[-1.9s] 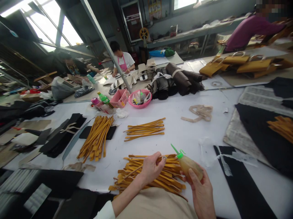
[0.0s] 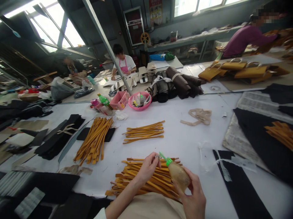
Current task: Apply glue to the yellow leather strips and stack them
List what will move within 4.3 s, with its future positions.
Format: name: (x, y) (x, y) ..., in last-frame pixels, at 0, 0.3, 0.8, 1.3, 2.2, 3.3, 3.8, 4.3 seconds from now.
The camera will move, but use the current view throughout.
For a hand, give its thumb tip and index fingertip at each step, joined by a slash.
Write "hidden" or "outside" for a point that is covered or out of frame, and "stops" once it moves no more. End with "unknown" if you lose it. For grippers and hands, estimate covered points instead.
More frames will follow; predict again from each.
glue bottle with green nozzle: (178, 173) (178, 174) (179, 179) (182, 177) (184, 174) (184, 176) (194, 172) (194, 171)
yellow leather strip: (143, 172) (143, 171) (143, 172) (143, 172) (144, 170) (144, 169) (142, 162) (140, 141)
left hand: (160, 156)/(160, 163) (160, 156)/(160, 163) (160, 156)/(160, 161) (159, 155)/(159, 160) (161, 155)/(160, 161) (161, 153)/(160, 160) (158, 149)/(161, 148) (159, 137)/(157, 130)
right hand: (178, 181)/(185, 170) (177, 182)/(185, 170) (178, 185)/(186, 174) (179, 184)/(189, 173) (181, 180)/(191, 171) (183, 180)/(190, 171) (197, 173)/(196, 169) (197, 172)/(197, 168)

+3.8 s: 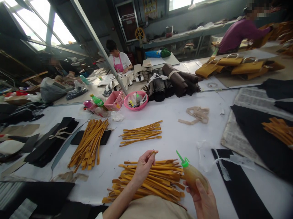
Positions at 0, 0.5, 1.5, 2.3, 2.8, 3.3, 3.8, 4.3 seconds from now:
glue bottle with green nozzle: (193, 176) (193, 175) (194, 179) (201, 177) (179, 204) outside (164, 196) (167, 195)
yellow leather strip: (139, 167) (136, 145) (141, 143) hidden hidden hidden hidden hidden
yellow leather strip: hidden hidden (141, 164) hidden hidden (127, 187) (131, 182) (127, 186)
left hand: (155, 154)/(158, 152) (155, 140)/(154, 132) (163, 166)/(161, 167) unknown
right hand: (197, 178)/(195, 173) (196, 177)/(196, 172) (195, 180)/(196, 174) (208, 182)/(202, 173) (183, 214)/(185, 198) outside/(174, 213) (161, 207)/(173, 188) (164, 207)/(175, 189)

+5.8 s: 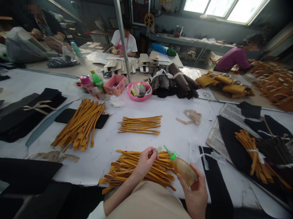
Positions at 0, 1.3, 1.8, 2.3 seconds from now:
glue bottle with green nozzle: (184, 170) (178, 169) stops
right hand: (179, 173)/(190, 165) (175, 174)/(184, 164) (176, 171)/(185, 162) (175, 173)/(183, 161)

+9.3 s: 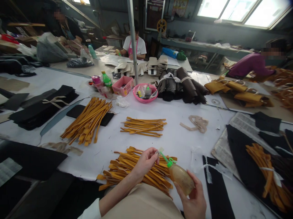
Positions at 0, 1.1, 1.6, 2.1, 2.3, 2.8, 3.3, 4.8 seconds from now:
glue bottle with green nozzle: (180, 177) (183, 174) (184, 171) (181, 167) (192, 166) (200, 171) (201, 174) (179, 174)
yellow leather strip: (142, 166) (142, 166) (142, 165) (141, 165) (137, 161) (148, 136) stops
yellow leather strip: hidden hidden hidden hidden hidden hidden (154, 152) (139, 165)
left hand: (160, 152)/(159, 156) (159, 153)/(159, 156) (158, 151)/(156, 156) (158, 150)/(156, 155) (155, 147)/(156, 147) (168, 135)/(168, 133) (172, 153)/(172, 156) (156, 153)/(155, 158)
right hand: (177, 181)/(188, 171) (180, 180)/(189, 167) (182, 174)/(189, 166) (180, 169)/(187, 163) (192, 167)/(195, 163) (201, 172)/(203, 171) (202, 174)/(204, 173) (175, 180)/(185, 168)

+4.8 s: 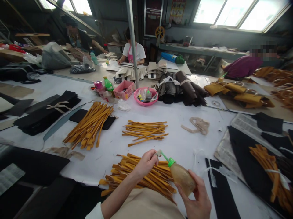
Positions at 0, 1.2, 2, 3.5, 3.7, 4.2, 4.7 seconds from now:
glue bottle with green nozzle: (182, 176) (178, 176) (181, 171) (198, 174) (201, 179) (204, 184) (197, 176)
yellow leather strip: (142, 168) (141, 167) (141, 167) (136, 155) (132, 148) (147, 139) (147, 139)
left hand: (158, 156)/(158, 161) (157, 154)/(156, 156) (158, 151)/(156, 156) (155, 150)/(156, 147) (159, 137)/(159, 140) (173, 162)/(172, 160) (167, 154)/(167, 158)
right hand: (178, 183)/(188, 171) (176, 183)/(185, 172) (177, 177)/(187, 167) (201, 176)/(198, 171) (205, 179)/(203, 175) (208, 184)/(205, 181) (199, 176)/(198, 173)

